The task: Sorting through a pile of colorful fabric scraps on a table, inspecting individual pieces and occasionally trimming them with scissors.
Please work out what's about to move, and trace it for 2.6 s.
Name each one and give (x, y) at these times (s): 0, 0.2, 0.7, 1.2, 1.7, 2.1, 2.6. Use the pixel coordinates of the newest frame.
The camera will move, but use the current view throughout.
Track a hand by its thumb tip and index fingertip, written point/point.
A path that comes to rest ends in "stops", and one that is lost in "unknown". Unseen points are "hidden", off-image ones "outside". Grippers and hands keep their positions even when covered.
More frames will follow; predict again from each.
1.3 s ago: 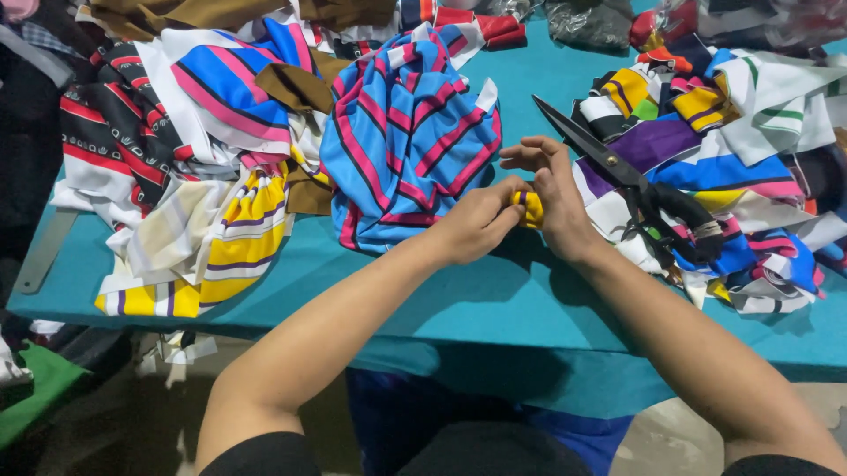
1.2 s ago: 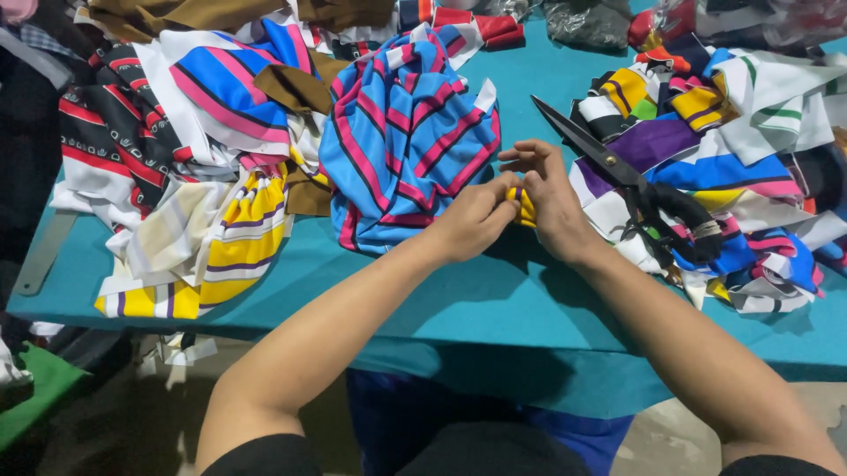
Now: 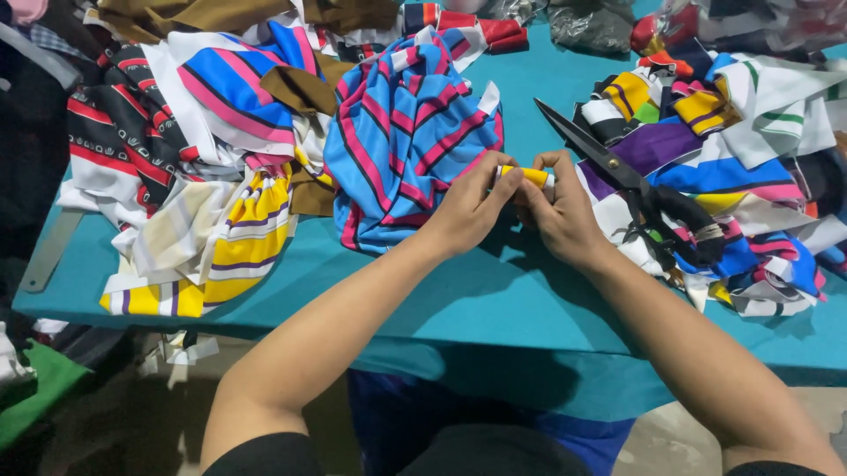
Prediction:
small yellow striped fabric scrap: (525, 177) (520, 184) (526, 189) (581, 166) (590, 136) (576, 138) (593, 134)
left hand: (520, 171)/(520, 178) (529, 184)/(519, 191) (520, 167)/(521, 190) (595, 126)/(581, 163) (593, 118)/(567, 157) (583, 122)/(568, 158) (585, 141)/(577, 157)
right hand: (522, 182)/(526, 171) (513, 189)/(506, 157) (535, 169)/(515, 152) (608, 140)/(571, 128) (598, 128)/(586, 122) (583, 138)/(574, 133) (602, 133)/(596, 124)

